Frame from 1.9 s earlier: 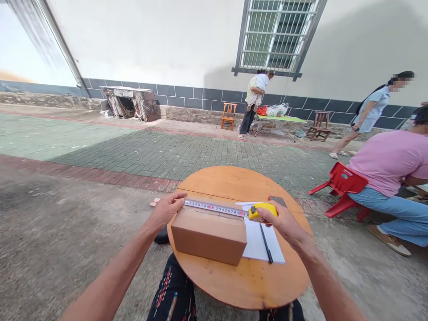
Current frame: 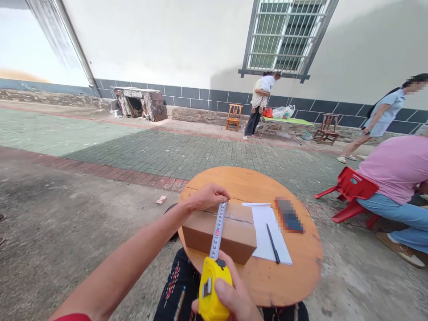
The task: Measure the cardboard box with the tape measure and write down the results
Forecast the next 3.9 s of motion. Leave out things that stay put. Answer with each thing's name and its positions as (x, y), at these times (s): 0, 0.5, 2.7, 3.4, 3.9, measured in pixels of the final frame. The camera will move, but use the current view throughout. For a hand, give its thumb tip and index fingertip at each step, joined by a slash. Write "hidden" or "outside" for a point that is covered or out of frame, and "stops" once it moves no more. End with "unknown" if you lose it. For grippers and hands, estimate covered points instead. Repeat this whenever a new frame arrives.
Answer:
brown cardboard box: (219, 231) (219, 231) (220, 214) (222, 210) (222, 210)
yellow tape measure: (215, 288) (218, 268) (247, 278) (229, 228) (236, 230)
left hand: (225, 200)/(229, 203) (227, 196)/(230, 200) (228, 189)/(226, 190) (213, 208)/(225, 206) (215, 213)/(228, 211)
right hand: (220, 277)/(215, 253) (223, 251)/(210, 247) (255, 277)/(238, 256) (225, 208)/(219, 224) (232, 211)/(224, 224)

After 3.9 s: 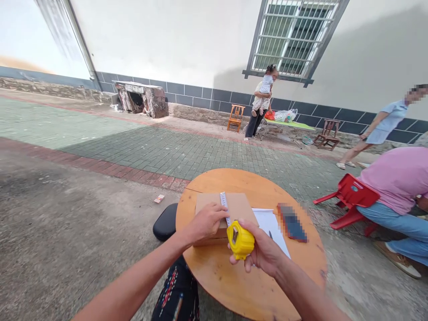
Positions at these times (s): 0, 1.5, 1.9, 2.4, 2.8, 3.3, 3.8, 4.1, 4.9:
yellow tape measure: (240, 240) outside outside outside outside outside outside outside outside
left hand: (218, 219)/(231, 218) (218, 199)/(215, 185) (227, 213)/(224, 204) (239, 263)/(243, 253) (233, 261)/(232, 252) (234, 283)/(242, 273) outside/(255, 315) outside outside
right hand: (237, 219)/(228, 233) outside/(236, 285) outside/(245, 303) outside/(243, 309) outside/(242, 320) outside/(244, 320) outside outside outside

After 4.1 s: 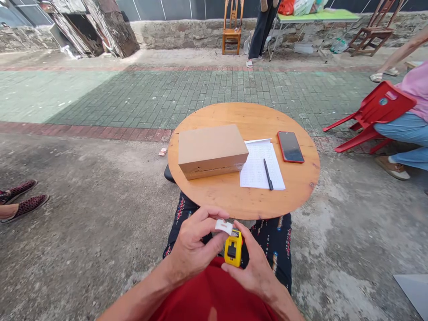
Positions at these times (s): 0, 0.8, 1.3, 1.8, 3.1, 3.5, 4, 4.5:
yellow tape measure: (233, 248) (229, 246) (227, 245) (226, 245) (224, 246) (226, 243) (228, 244) (259, 186)
left hand: (226, 229)/(233, 231) (225, 228)/(232, 230) (223, 227)/(230, 230) (223, 227)/(229, 229) (220, 227)/(227, 230) (217, 230)/(224, 222) (210, 221)/(216, 213) (186, 184)/(178, 169)
right hand: (229, 263)/(234, 223) (224, 260)/(230, 222) (221, 263)/(227, 222) (221, 260)/(227, 222) (218, 261)/(225, 222) (220, 260)/(228, 221) (225, 260)/(229, 222) (246, 201)/(256, 178)

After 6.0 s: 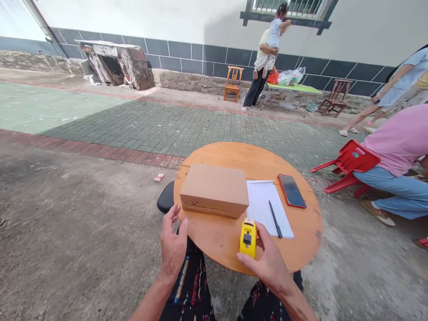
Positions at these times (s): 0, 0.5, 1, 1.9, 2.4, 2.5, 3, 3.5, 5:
yellow tape measure: (248, 239) (233, 254) (235, 250) (215, 180) stops
black pen: (275, 219) (275, 219) (275, 219) (275, 219) (275, 219) (275, 219) (289, 217) (343, 255) (287, 237)
left hand: (186, 219)/(179, 207) (230, 261)/(226, 232) (206, 243)/(202, 224) (191, 212)/(182, 197) (191, 212)/(180, 197) (188, 215)/(176, 201) (235, 270)/(242, 262) (250, 250)/(257, 242) (258, 247)/(262, 235)
right hand: (240, 252)/(246, 223) (231, 267)/(236, 234) (233, 265)/(231, 231) (214, 191)/(209, 173) (248, 204)/(247, 193) (261, 208)/(257, 201) (291, 224)/(287, 224) (333, 254)/(332, 247) (271, 229)/(266, 231)

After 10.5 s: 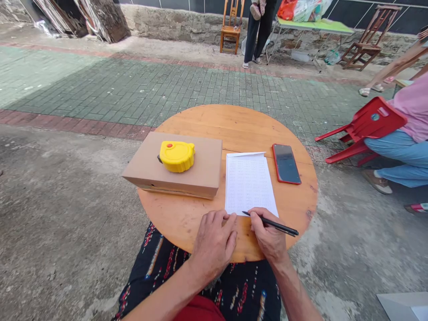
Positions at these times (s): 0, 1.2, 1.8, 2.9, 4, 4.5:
black pen: (271, 223) (274, 223) (271, 221) (281, 226) (257, 203) (257, 203)
left hand: (232, 231)/(237, 216) (232, 231)/(237, 216) (232, 231)/(238, 215) (232, 231)/(237, 216) (227, 233)/(235, 218) (207, 257)/(218, 247)
right hand: (253, 213)/(247, 215) (255, 211)/(250, 214) (253, 211)/(249, 214) (262, 211)/(259, 206) (281, 218)/(276, 204) (263, 206)/(265, 189)

